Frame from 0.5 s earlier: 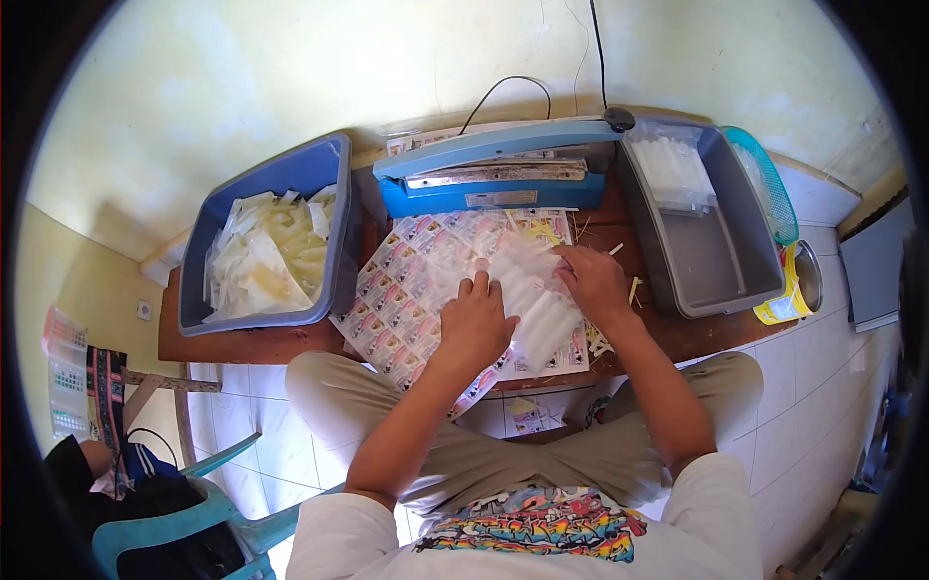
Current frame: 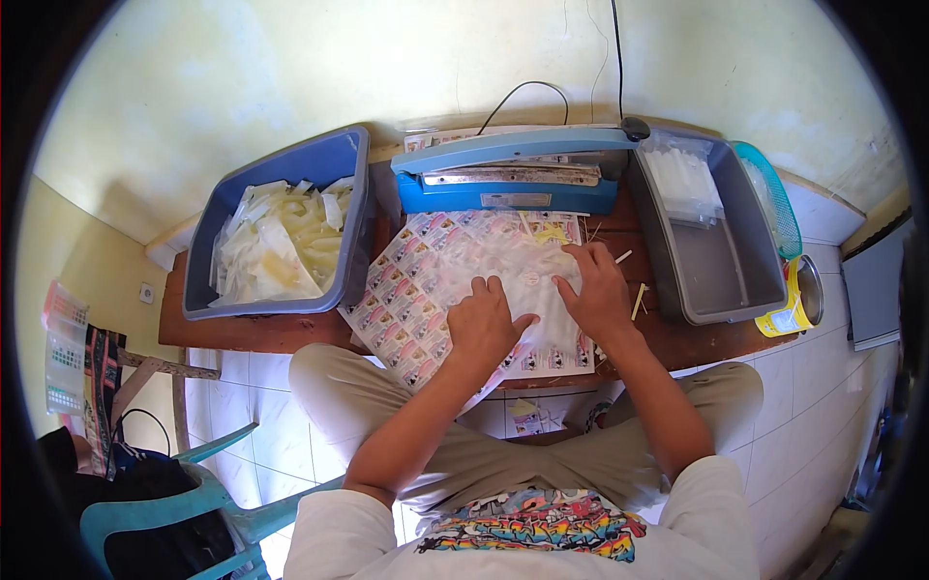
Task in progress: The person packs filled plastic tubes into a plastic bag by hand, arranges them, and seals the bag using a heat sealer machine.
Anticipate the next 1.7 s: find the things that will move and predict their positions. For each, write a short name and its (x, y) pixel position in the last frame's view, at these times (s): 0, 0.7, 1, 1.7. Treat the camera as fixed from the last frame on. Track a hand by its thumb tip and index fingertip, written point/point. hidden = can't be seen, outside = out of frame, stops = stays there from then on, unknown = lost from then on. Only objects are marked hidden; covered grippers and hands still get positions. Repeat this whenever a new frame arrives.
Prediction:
clear plastic bag of filled white tubes: (540, 302) (532, 300) (534, 296) (663, 230)
left hand: (532, 320)/(489, 296) (498, 291)/(488, 284) (500, 285)/(493, 285) (624, 209)/(615, 210)
right hand: (561, 279)/(568, 250) (561, 289)/(562, 277) (568, 279)/(567, 276) (706, 214)/(708, 208)

